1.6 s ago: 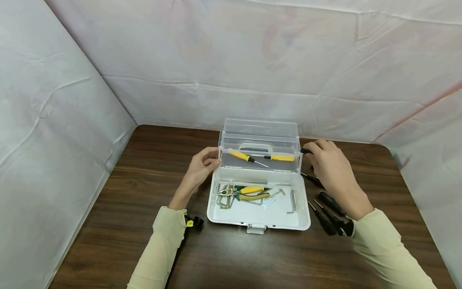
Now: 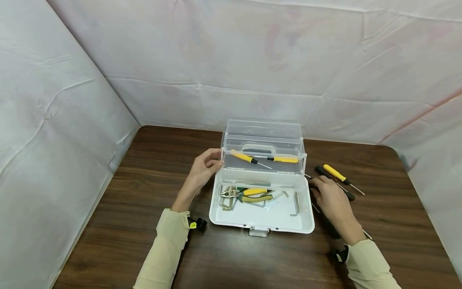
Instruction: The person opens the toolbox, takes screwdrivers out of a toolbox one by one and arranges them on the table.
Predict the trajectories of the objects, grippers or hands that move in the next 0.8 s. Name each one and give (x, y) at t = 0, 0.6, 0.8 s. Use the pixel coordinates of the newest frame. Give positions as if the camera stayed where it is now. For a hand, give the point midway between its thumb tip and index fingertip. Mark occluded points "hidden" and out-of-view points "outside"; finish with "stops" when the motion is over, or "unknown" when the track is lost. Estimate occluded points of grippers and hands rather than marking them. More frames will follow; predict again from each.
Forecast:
right hand: (312, 187) (310, 173) (307, 166)

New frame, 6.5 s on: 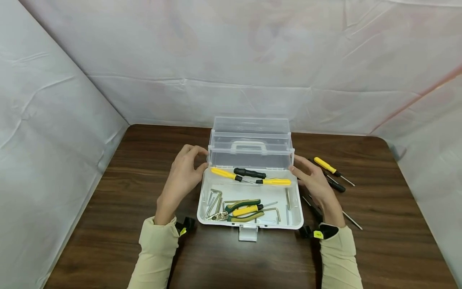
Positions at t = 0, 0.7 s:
left hand: (206, 160) (225, 174)

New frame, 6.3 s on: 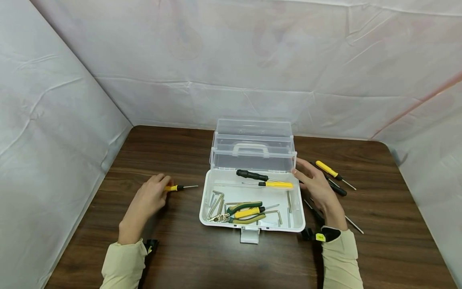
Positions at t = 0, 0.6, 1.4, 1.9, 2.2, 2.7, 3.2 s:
small yellow and black screwdriver: (175, 188) (174, 187) (186, 187) stops
left hand: (164, 191) (164, 191) (171, 185) (183, 181) (192, 179) (209, 176) (230, 177)

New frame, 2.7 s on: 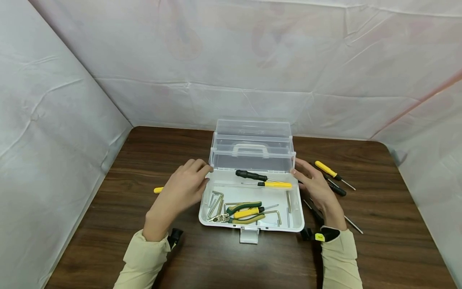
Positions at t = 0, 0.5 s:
left hand: (208, 176) (229, 177)

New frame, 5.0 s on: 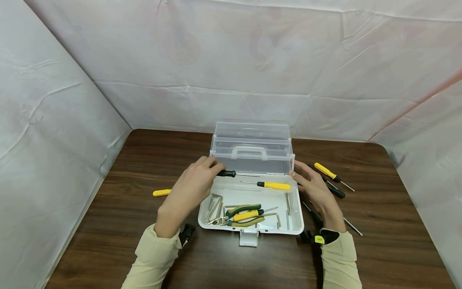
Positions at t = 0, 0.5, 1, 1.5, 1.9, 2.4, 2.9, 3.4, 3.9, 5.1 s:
black screwdriver: (229, 173) (213, 173) (202, 173) (191, 175) (182, 175) (178, 177) (176, 179) stops
left hand: (215, 172) (200, 174) (189, 175) (178, 176) (170, 179) (166, 181) stops

